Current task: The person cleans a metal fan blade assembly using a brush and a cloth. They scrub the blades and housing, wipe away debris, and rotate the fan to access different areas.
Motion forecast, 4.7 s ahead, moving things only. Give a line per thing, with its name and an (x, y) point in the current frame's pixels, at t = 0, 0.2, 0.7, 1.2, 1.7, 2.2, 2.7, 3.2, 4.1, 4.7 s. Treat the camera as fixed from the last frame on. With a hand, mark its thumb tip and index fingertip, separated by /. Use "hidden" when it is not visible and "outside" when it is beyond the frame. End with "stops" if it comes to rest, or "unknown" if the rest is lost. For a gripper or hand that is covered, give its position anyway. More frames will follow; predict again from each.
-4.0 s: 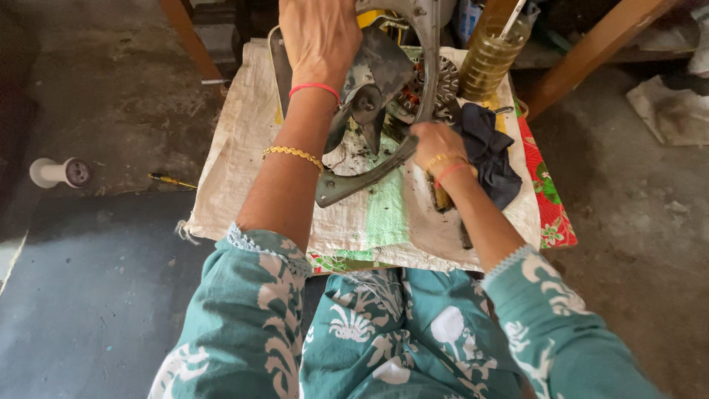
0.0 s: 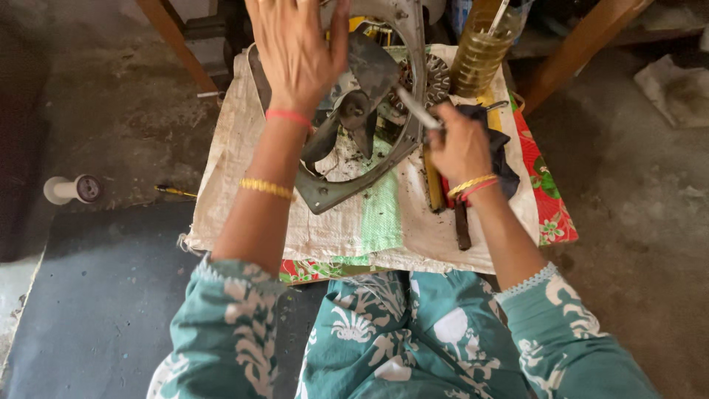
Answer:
yellow-handled knife: (436, 124) (440, 147) (440, 200) (444, 174) (442, 187) (436, 196) (441, 173) (460, 161) (449, 161) (426, 173)
left hand: (334, 5)/outside (389, 141)/(387, 98) (373, 177)/(371, 154) (370, 178)/(370, 168) (371, 178)/(371, 166) (372, 176)/(370, 164) (371, 175)/(370, 161) (371, 179)/(369, 164) (366, 174)/(361, 136) (366, 174)/(362, 135)
right hand: (433, 132)/(433, 117) (432, 153)/(432, 140) (413, 179)/(404, 177) (420, 166)/(414, 162) (418, 173)/(411, 166) (403, 176)/(404, 174) (420, 159)/(414, 153) (426, 153)/(417, 149) (412, 151)/(411, 144) (394, 163)/(397, 158)

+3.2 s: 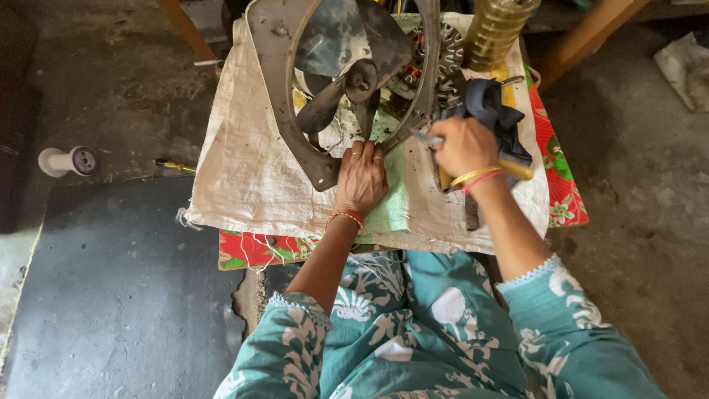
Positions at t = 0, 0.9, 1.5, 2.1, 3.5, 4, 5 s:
yellow-handled knife: (471, 154) (459, 154) (436, 166) (430, 168) (453, 135) (461, 141) (472, 153)
left hand: (378, 169)/(377, 154) (373, 164)/(371, 125) stops
right hand: (436, 145)/(427, 140) (422, 142)/(421, 135) (403, 154)/(406, 149) (394, 158)/(396, 153) (422, 133)/(412, 121) (435, 130)/(426, 126) (440, 139)/(439, 130)

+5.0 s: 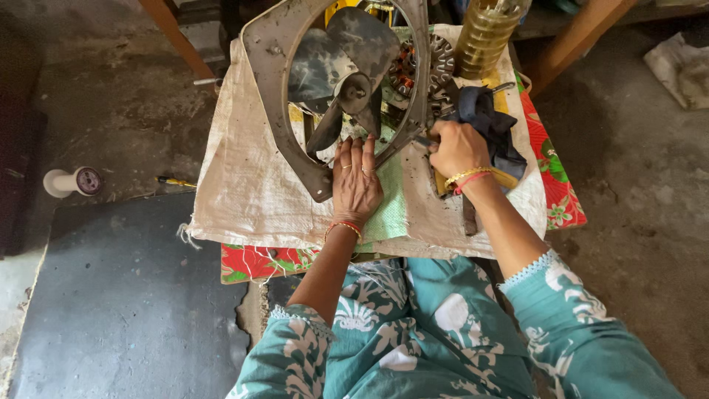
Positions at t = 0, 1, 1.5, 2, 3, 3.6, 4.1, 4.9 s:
yellow-handled knife: (465, 160) (449, 164) (452, 164) (464, 160) (488, 178) stops
dark blue cloth: (491, 129) (491, 129) (491, 129) (491, 129) (451, 55) (439, 109) (417, 130) (438, 97)
right hand: (434, 146)/(432, 137) (418, 156)/(417, 148) (420, 154)/(421, 149) (436, 146)/(441, 141) (448, 74)/(451, 67) (404, 117)/(405, 110) (408, 150)/(391, 143) (433, 75)/(430, 61)

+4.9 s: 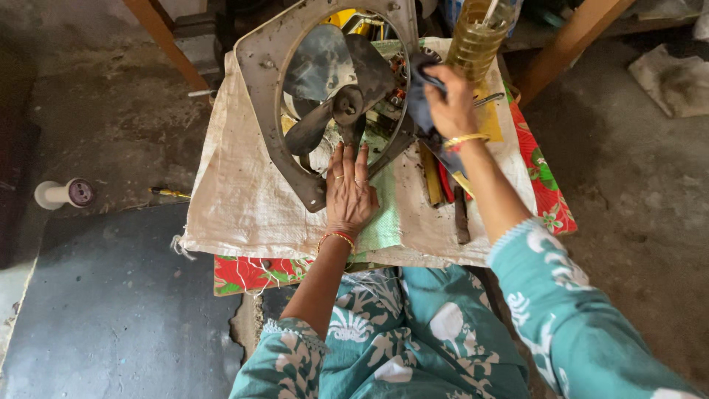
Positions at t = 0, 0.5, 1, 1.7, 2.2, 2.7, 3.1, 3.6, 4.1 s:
dark blue cloth: (429, 109) (426, 129) (439, 145) (416, 136) (450, 152) (453, 160) (441, 164) (446, 155) (460, 139)
right hand: (425, 86)/(422, 72) (413, 143)/(409, 123) (402, 175)/(395, 164) (411, 137)/(414, 130) (407, 173)/(403, 154) (417, 166)/(403, 151) (397, 196)/(388, 189) (407, 175)/(403, 167) (461, 126)/(456, 110)

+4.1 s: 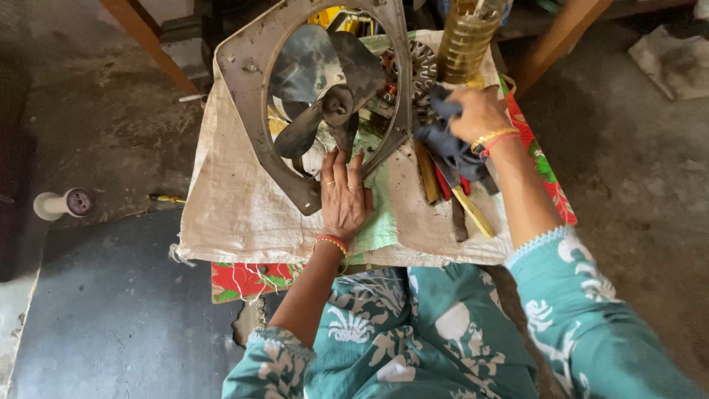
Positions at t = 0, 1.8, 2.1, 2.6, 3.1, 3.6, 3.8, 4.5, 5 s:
metal fan with frame and blades: (326, 95) (315, 75) (320, 76) (320, 80) (312, 81) (291, 99) (311, 95) stops
yellow-handled knife: (459, 194) (459, 194) (459, 194) (459, 194) (452, 177) (459, 184) (448, 148) (447, 112) (439, 114)
dark blue cloth: (452, 135) (436, 144) (436, 144) (455, 133) (485, 115) stops
left hand: (365, 188)/(358, 149) (296, 168)/(319, 182) (297, 169)/(319, 178) (321, 180)/(333, 191) (332, 178)/(341, 193) (373, 177)/(369, 153) (370, 176)/(369, 149) (371, 173)/(369, 159) (370, 173)/(368, 159)

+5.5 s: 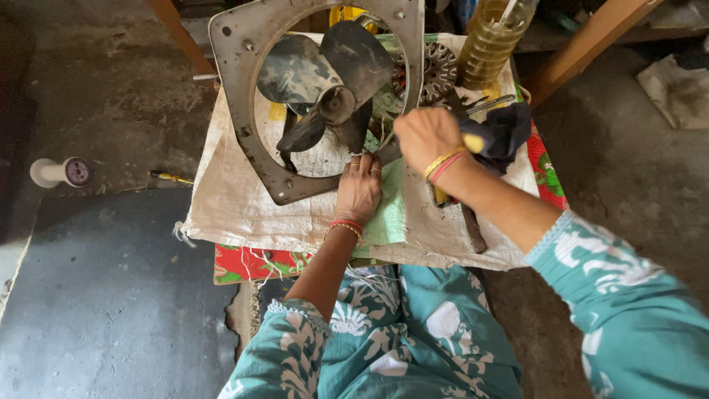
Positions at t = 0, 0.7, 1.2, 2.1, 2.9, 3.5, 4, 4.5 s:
yellow-handled knife: (434, 137) (416, 170) (410, 171) (388, 138) (387, 134) (391, 140) (397, 127) (397, 128)
left hand: (375, 176)/(375, 163) (375, 177)/(373, 164) (382, 169)/(378, 158) (397, 161)/(381, 126) (401, 158)/(382, 119) (416, 160)/(386, 120) (419, 150)/(387, 117) (411, 151)/(387, 112)
right hand: (412, 130)/(417, 138) (390, 159)/(391, 164) (405, 167)/(407, 138) (441, 140)/(445, 136) stops

